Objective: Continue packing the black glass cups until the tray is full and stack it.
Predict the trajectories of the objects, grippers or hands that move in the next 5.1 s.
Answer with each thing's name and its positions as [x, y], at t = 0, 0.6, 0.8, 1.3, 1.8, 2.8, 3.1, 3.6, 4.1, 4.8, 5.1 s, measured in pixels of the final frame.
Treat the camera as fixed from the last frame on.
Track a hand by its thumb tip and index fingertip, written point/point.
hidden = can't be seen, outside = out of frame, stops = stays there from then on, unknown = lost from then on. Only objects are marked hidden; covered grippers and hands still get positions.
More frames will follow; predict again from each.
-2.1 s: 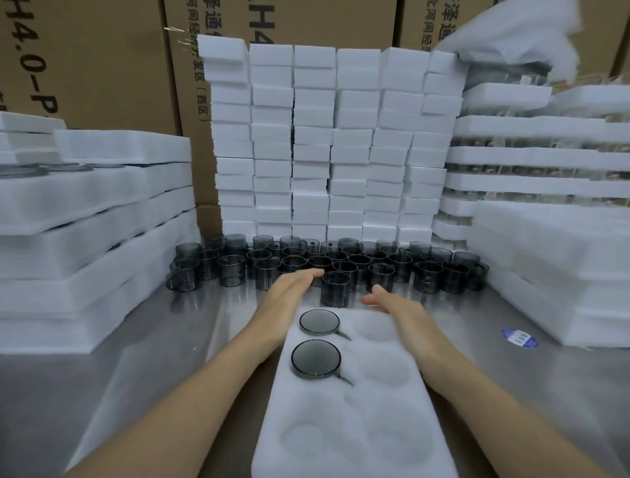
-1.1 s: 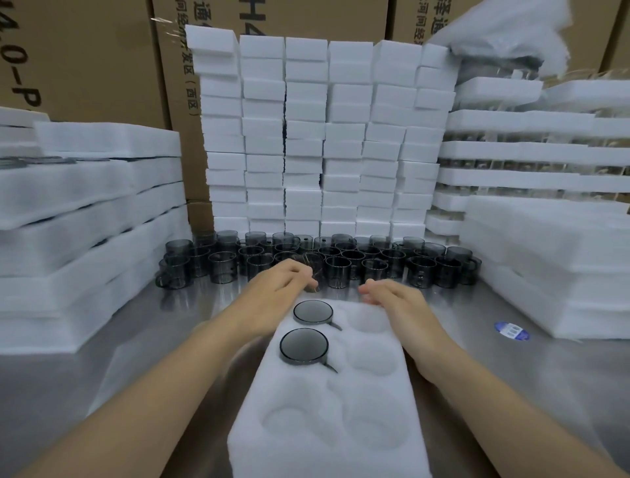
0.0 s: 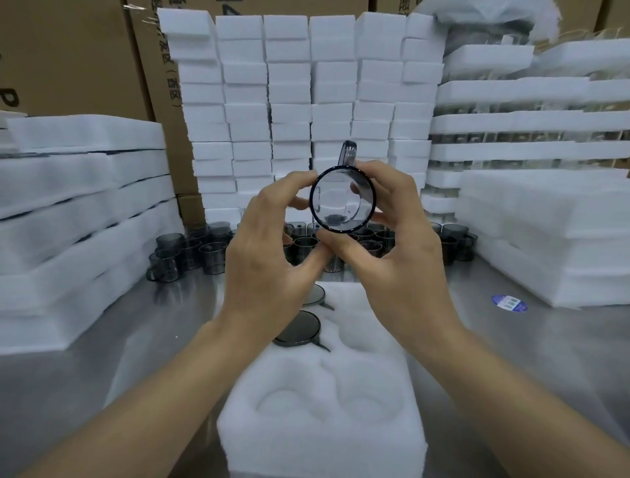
black glass cup with handle: [343, 199] [347, 186] [340, 195] [335, 204] [360, 233] [327, 230] [289, 315] [273, 365] [277, 368] [275, 373] [278, 377]
left hand: [327, 234]/[304, 174] [338, 212]/[317, 168] [310, 186]/[339, 193] [303, 211]/[322, 190] [336, 229]/[352, 227] [332, 229]/[340, 225] [285, 317]/[304, 288] [250, 392]/[295, 337] [249, 404]/[298, 345] [254, 368]/[294, 332] [256, 381]/[293, 346]
right hand: [329, 229]/[360, 167] [358, 220]/[369, 164] [344, 223]/[359, 175] [342, 235]/[354, 188] [337, 254]/[348, 185] [327, 249]/[330, 221] [313, 306]/[308, 305] [296, 371]/[283, 356] [295, 377]/[297, 367] [288, 377]/[293, 374] [291, 388]/[297, 380]

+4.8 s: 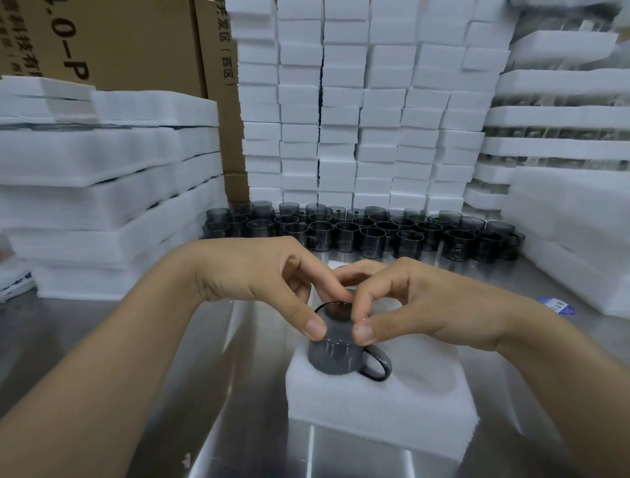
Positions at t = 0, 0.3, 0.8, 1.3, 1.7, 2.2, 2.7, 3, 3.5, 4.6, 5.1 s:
black glass cup with handle: [337, 339] [337, 343] [337, 348] [358, 327] stops
black glass cup with handle: [408, 244] [408, 244] [408, 244] [408, 244] [408, 244] [432, 225] [355, 220] [348, 221] [355, 207] [371, 224] [346, 218]
left hand: [316, 333]/[353, 306] [318, 344]/[349, 319] [324, 359]/[346, 331] [359, 293]/[352, 303] [330, 253]/[310, 281] [331, 252]/[312, 279] [353, 247]/[336, 215] [351, 243]/[332, 211] [364, 231]/[337, 193] [333, 216]/[362, 231] [320, 202]/[362, 232]
right hand: [350, 343]/[356, 341] [352, 354]/[357, 348] [350, 365]/[352, 361] [386, 270]/[385, 274] [411, 246]/[407, 231] [425, 224]/[436, 234] [353, 246]/[376, 232] [348, 248]/[362, 218] [380, 190]/[341, 218] [389, 178]/[353, 215] [372, 222]/[360, 236]

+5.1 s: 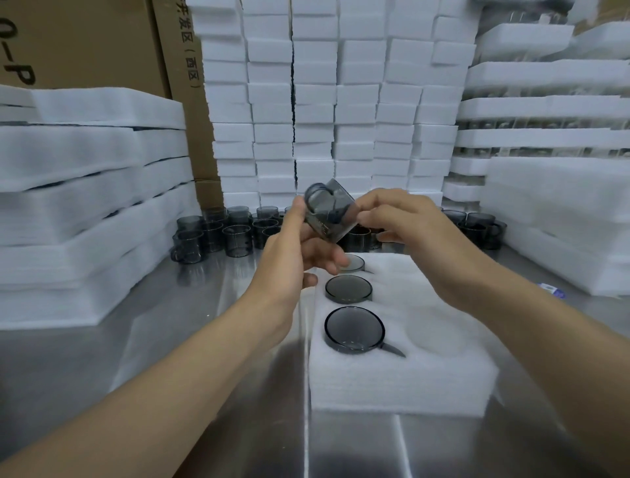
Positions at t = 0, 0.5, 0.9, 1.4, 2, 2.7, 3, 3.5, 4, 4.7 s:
black glass cup with handle: [332, 211] [398, 242] [397, 256] [399, 264] stops
black glass cup with handle: [445, 236] [445, 236] [445, 236] [445, 236] [445, 236] [456, 238] [418, 190] [317, 212] [333, 192] [331, 209]
left hand: [302, 196]/[349, 226] [343, 258]/[331, 241] [332, 258]/[329, 242] [333, 261]/[331, 244] [329, 259]/[332, 248] [326, 257]/[334, 250] [326, 258]/[335, 251] [336, 232]/[318, 192] [341, 232]/[310, 168] [346, 213]/[327, 208]
right hand: [360, 213]/[348, 230] [386, 226]/[425, 242] [385, 252]/[417, 263] [386, 246]/[396, 265] [440, 245]/[448, 222] [449, 231]/[453, 234] [415, 198]/[422, 198] [338, 233]/[329, 195] [363, 198]/[375, 152] [394, 168]/[356, 207]

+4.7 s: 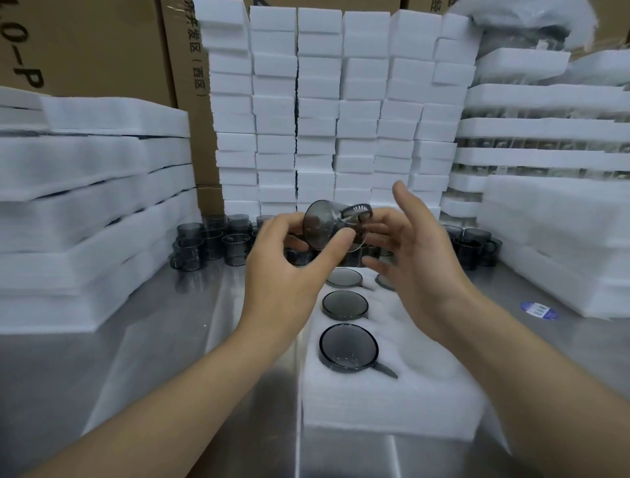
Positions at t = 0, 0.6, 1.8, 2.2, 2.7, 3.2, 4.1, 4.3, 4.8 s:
black glass cup with handle: [330, 226] [356, 235] [405, 306] [410, 309] [410, 311] [410, 311] hidden hidden hidden
black glass cup with handle: [355, 252] [355, 252] [355, 252] [355, 252] [355, 252] [355, 254] [329, 214] [328, 211] [333, 203]
left hand: [344, 232]/[326, 226] [321, 231]/[342, 280] [333, 278]/[343, 282] [332, 277]/[340, 283] [316, 269]/[323, 275] [313, 266]/[321, 274] [329, 242]/[307, 200] [328, 238]/[306, 196] [333, 231]/[307, 192]
right hand: [392, 189]/[355, 225] [344, 230]/[354, 207] [399, 325]/[379, 298] [397, 306]/[390, 297] [392, 234]/[388, 249] [358, 250]/[359, 256] [343, 240]/[340, 233] [336, 243]/[346, 193] [355, 237]/[358, 190]

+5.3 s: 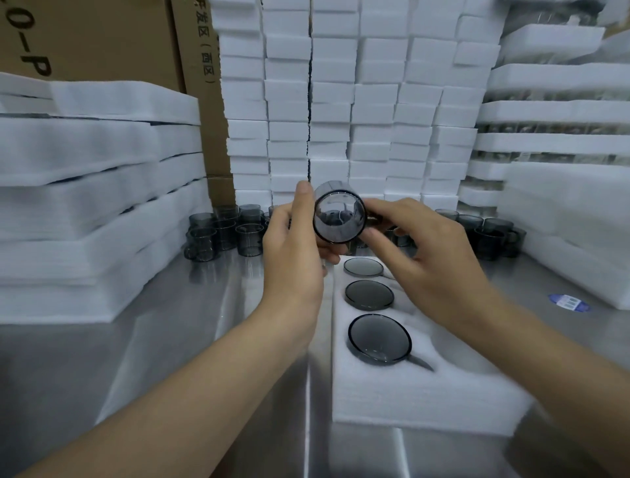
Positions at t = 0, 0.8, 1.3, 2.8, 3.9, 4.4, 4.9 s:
white six-slot foam tray: [417, 351] [417, 351] [417, 351] [417, 351] [417, 351] [419, 345] [401, 330]
black glass cup with handle: [379, 339] [379, 339] [379, 339] [379, 339] [379, 339] [379, 339] [363, 334]
black glass cup with handle: [417, 270] [417, 270] [417, 270] [417, 270] [417, 270] [417, 270] [386, 260]
black glass cup with handle: [435, 300] [435, 300] [435, 300] [435, 300] [435, 300] [435, 300] [407, 286]
black glass cup with handle: [340, 213] [343, 209] [352, 211] [383, 224] [373, 224] [409, 220] [416, 216]
left hand: [300, 188]/[325, 212] [308, 201]/[338, 221] [338, 201]/[346, 216] [341, 213]/[360, 214] [333, 203]/[375, 232] [342, 256]/[330, 246] [312, 260]/[317, 237]
right hand: [367, 232]/[362, 202] [377, 222]/[365, 203] [357, 244]/[374, 191] [361, 247]/[377, 193] [391, 225]/[389, 226] [399, 205]/[409, 221] [405, 204]/[417, 220]

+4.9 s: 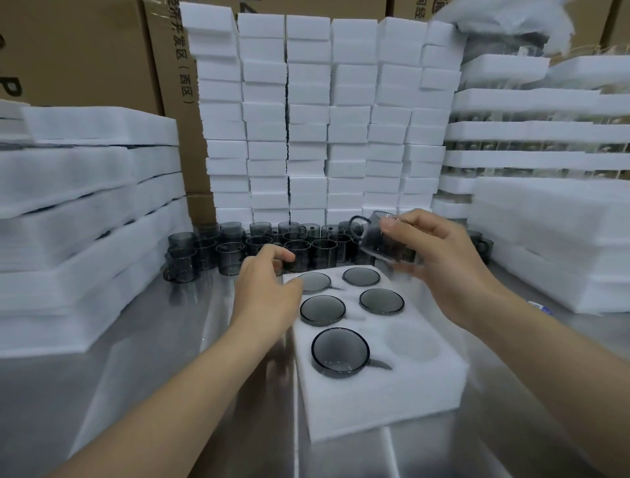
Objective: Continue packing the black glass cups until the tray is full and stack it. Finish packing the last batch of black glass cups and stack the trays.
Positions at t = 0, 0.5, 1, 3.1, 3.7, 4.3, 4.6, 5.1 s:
white six-slot foam tray: [376, 345] [372, 348] [372, 348] [365, 252] outside outside outside outside
black glass cup with handle: [340, 352] [339, 352] [339, 352] [332, 253] outside outside outside outside
black glass cup with handle: [361, 277] [351, 279] [351, 279] [356, 194] outside [26, 64] [68, 88] [74, 94]
black glass cup with handle: [381, 302] [376, 302] [371, 302] [374, 215] outside outside [23, 75] [27, 82]
black glass cup with handle: [385, 237] [386, 309] [405, 325] [400, 258] outside outside outside outside
left hand: [292, 279]/[296, 255] [287, 278]/[294, 263] [286, 276]/[298, 271] [321, 226]/[307, 248] outside outside outside outside
right hand: [376, 225]/[387, 239] [374, 312]/[349, 294] [394, 334]/[370, 308] [439, 234]/[382, 232] [353, 270]/[347, 279] [339, 289]/[334, 297] [342, 293]/[342, 304] [338, 300]/[341, 315]

